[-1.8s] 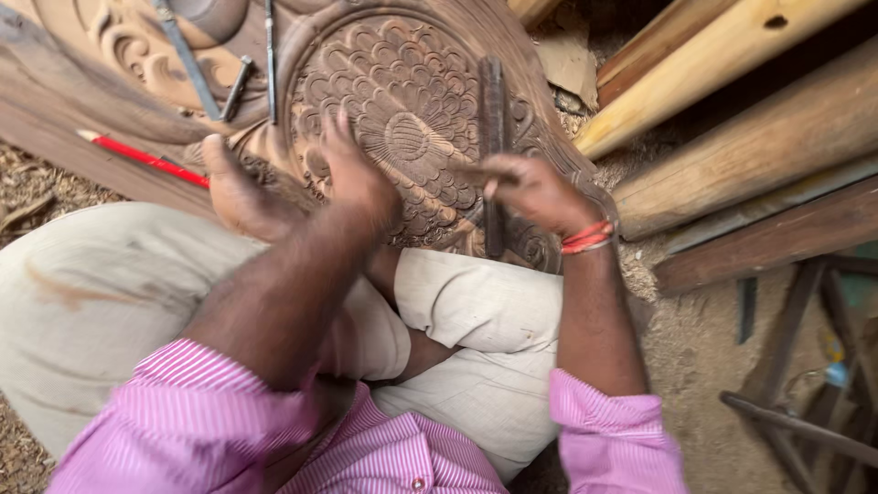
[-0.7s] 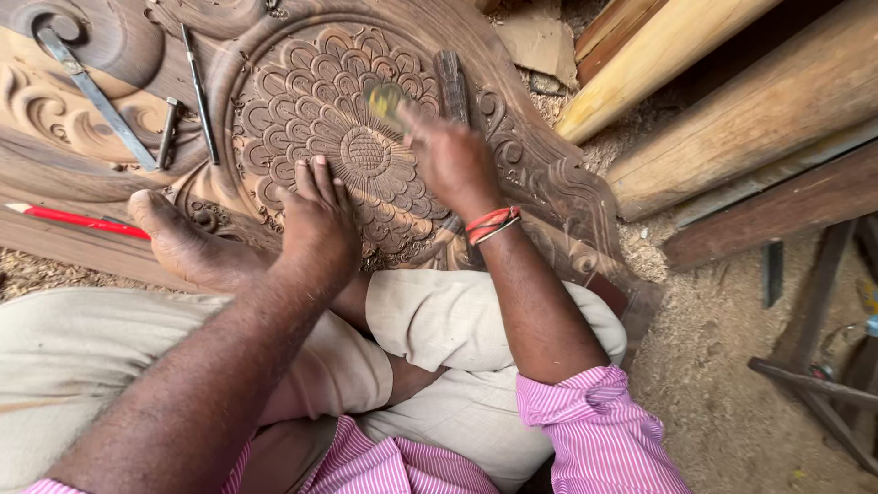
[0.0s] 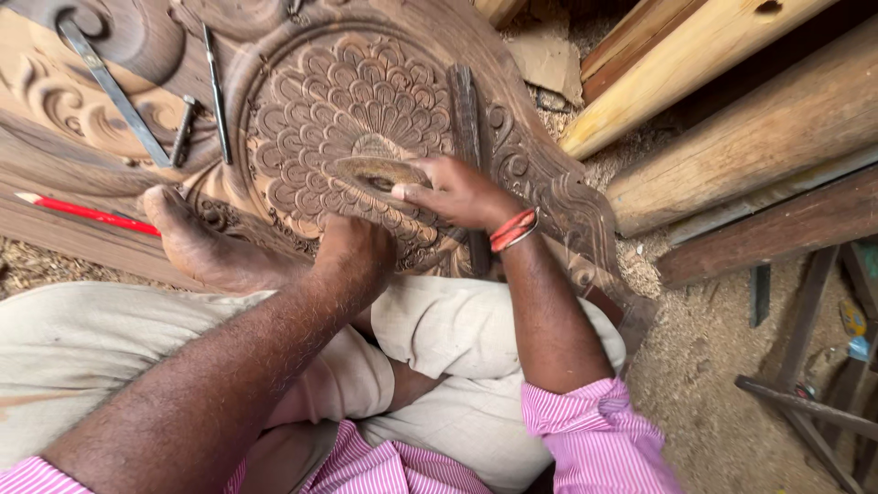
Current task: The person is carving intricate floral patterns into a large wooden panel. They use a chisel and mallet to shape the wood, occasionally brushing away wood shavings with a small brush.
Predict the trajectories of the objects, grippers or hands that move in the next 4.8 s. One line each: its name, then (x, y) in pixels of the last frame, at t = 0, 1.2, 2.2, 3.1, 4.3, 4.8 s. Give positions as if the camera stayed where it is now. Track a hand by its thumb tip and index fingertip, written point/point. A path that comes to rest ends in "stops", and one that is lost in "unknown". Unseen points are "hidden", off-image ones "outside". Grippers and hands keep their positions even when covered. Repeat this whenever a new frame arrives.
round tan abrasive disc: (381, 174) (303, 106) (295, 199) (448, 230) outside (656, 400)
left hand: (370, 274)/(361, 257) (387, 280)/(374, 233) (384, 298)/(391, 258) (317, 149)/(315, 73) (281, 166)/(244, 79) (283, 199)/(272, 132)
right hand: (400, 180)/(397, 163) (314, 125)/(311, 104) (316, 183)/(297, 164) (477, 236)/(451, 223) outside (673, 448)/(671, 396)

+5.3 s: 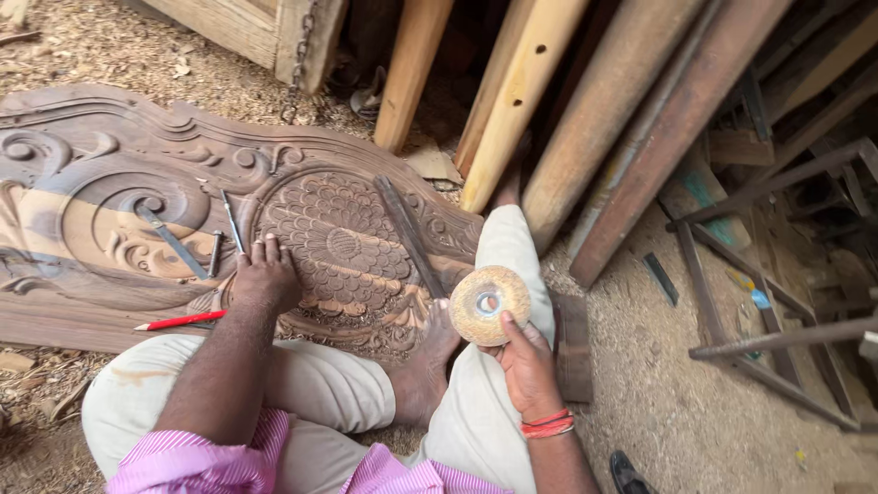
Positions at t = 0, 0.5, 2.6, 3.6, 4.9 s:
round tan abrasive disc: (488, 305) (475, 249) (319, 255) (348, 156) (286, 213)
dark wooden mallet stick: (410, 237) (410, 237) (121, 197) (156, 189) (156, 189)
left hand: (290, 273)/(282, 240) (363, 272)/(346, 266) (206, 169)/(200, 176) (209, 155)/(217, 145) (220, 174)/(217, 180)
right hand: (508, 314)/(494, 305) (489, 256)/(480, 251) (342, 262)/(324, 251) (345, 188)/(337, 183) (308, 223)/(306, 220)

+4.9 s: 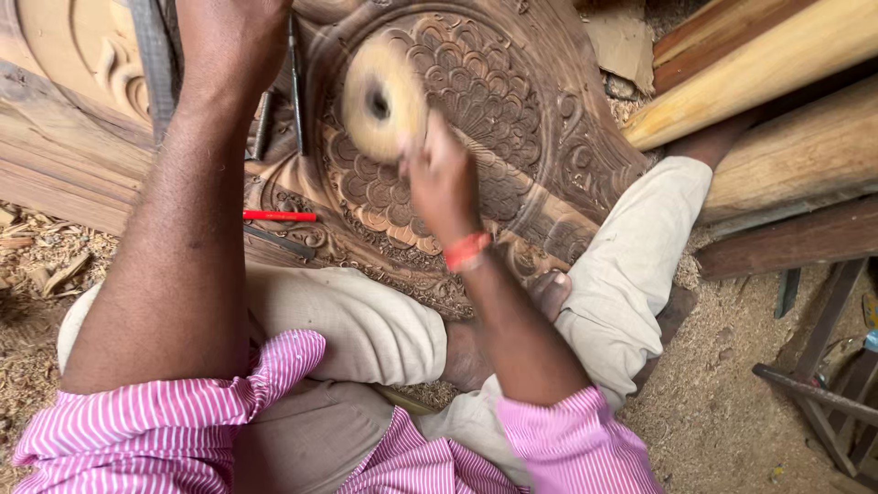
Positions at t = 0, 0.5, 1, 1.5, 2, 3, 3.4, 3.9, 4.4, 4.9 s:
round tan abrasive disc: (381, 102) (522, 204) (446, 220) (496, 224) (659, 224) (589, 188) stops
right hand: (411, 138)/(408, 126) (533, 239)/(533, 220) (506, 229)/(511, 227) (531, 242)/(536, 232) (679, 252)/(674, 245) (594, 228)/(596, 211) (442, 170)/(487, 120) (383, 173)/(406, 105) (347, 162)/(368, 88) (402, 100)/(415, 72)

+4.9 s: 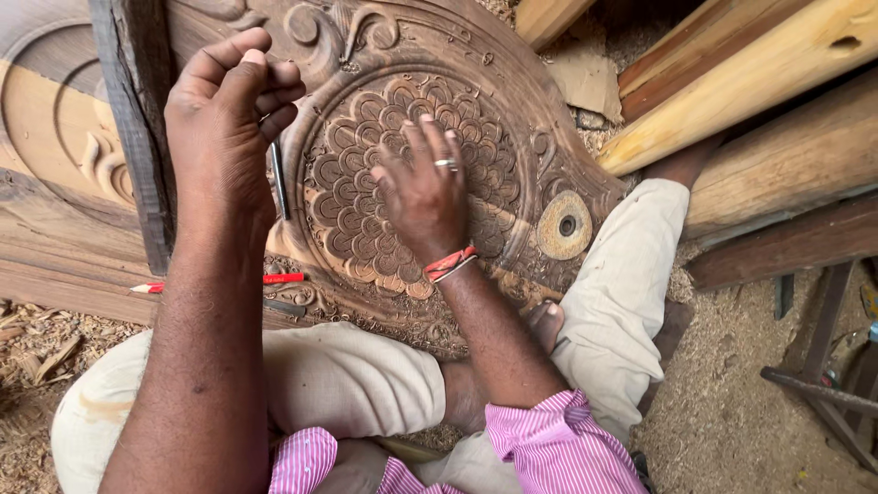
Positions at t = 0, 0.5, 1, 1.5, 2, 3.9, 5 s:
round tan abrasive disc: (565, 225) (565, 225) (565, 225) (565, 225) (565, 225) (482, 288) (422, 309)
left hand: (255, 49)/(258, 31) (308, 82)/(302, 47) (415, 179)/(378, 107) (408, 178)/(380, 121) (405, 180)/(382, 129) unknown
right hand: (376, 169)/(387, 142) (375, 165)/(392, 137) (461, 181)/(477, 152) (488, 262)/(486, 225) (454, 303)/(462, 281) (518, 297)/(490, 286) (449, 320)/(422, 301)

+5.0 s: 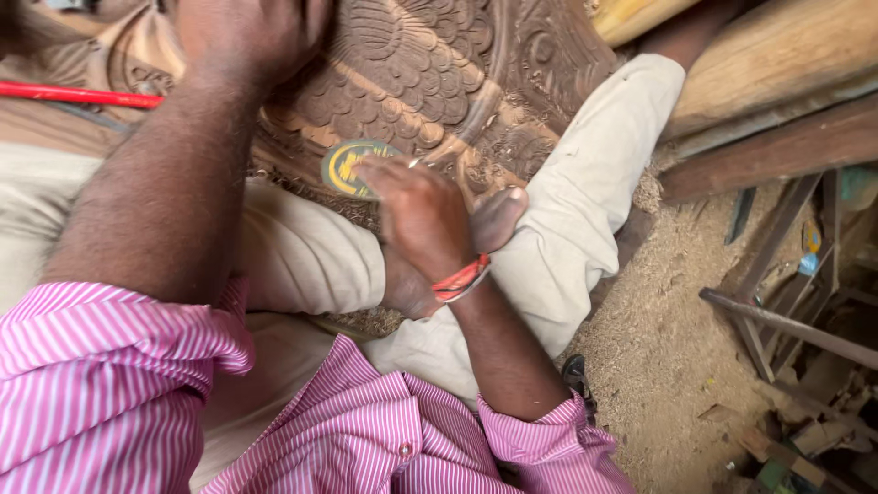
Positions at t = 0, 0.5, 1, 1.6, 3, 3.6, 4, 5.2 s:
round tan abrasive disc: (361, 169) (390, 200) (461, 160) (407, 193) (252, 137) (272, 103) outside (499, 9)
right hand: (395, 187)/(362, 158) (416, 207)/(382, 186) (455, 162)/(438, 138) (420, 195)/(394, 168) (307, 151)/(266, 127) (265, 105)/(244, 64) (218, 8)/outside (505, 33)/(509, 21)

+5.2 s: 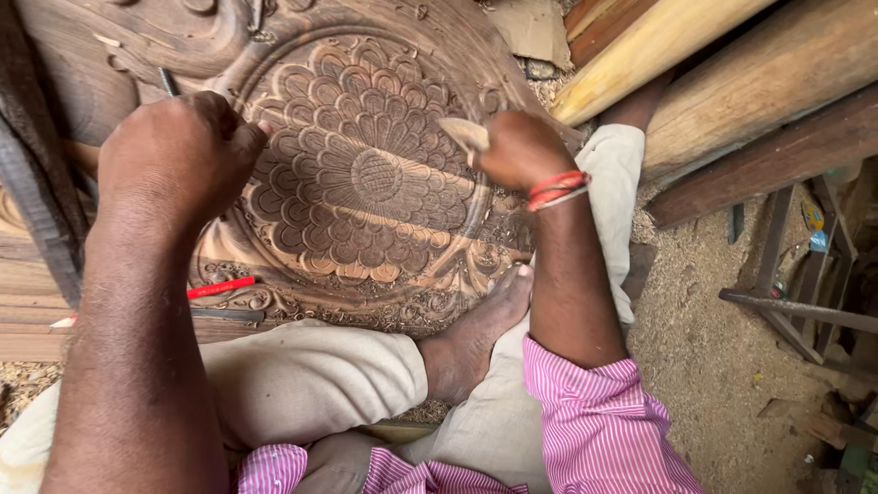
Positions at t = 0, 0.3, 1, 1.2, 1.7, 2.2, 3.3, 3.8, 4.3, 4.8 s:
round tan abrasive disc: (466, 134) (462, 185) (421, 270) (468, 200) (452, 220) (494, 222) (484, 230) stops
left hand: (266, 130)/(236, 130) (280, 154)/(244, 153) (291, 161)/(259, 155) (286, 152)/(256, 148) (308, 146)/(255, 113) (393, 241)/(339, 188) (395, 320)/(398, 271) (382, 304)/(378, 262) (360, 287)/(362, 245) (111, 220)/(103, 220)
right hand: (476, 153)/(477, 141) (468, 203)/(459, 177) (418, 273)/(414, 253) (470, 229)/(472, 202) (444, 237)/(435, 221) (523, 223)/(495, 211) (468, 257)/(452, 243) (383, 396)/(379, 387) (394, 383)/(393, 379) (412, 297)/(404, 282)

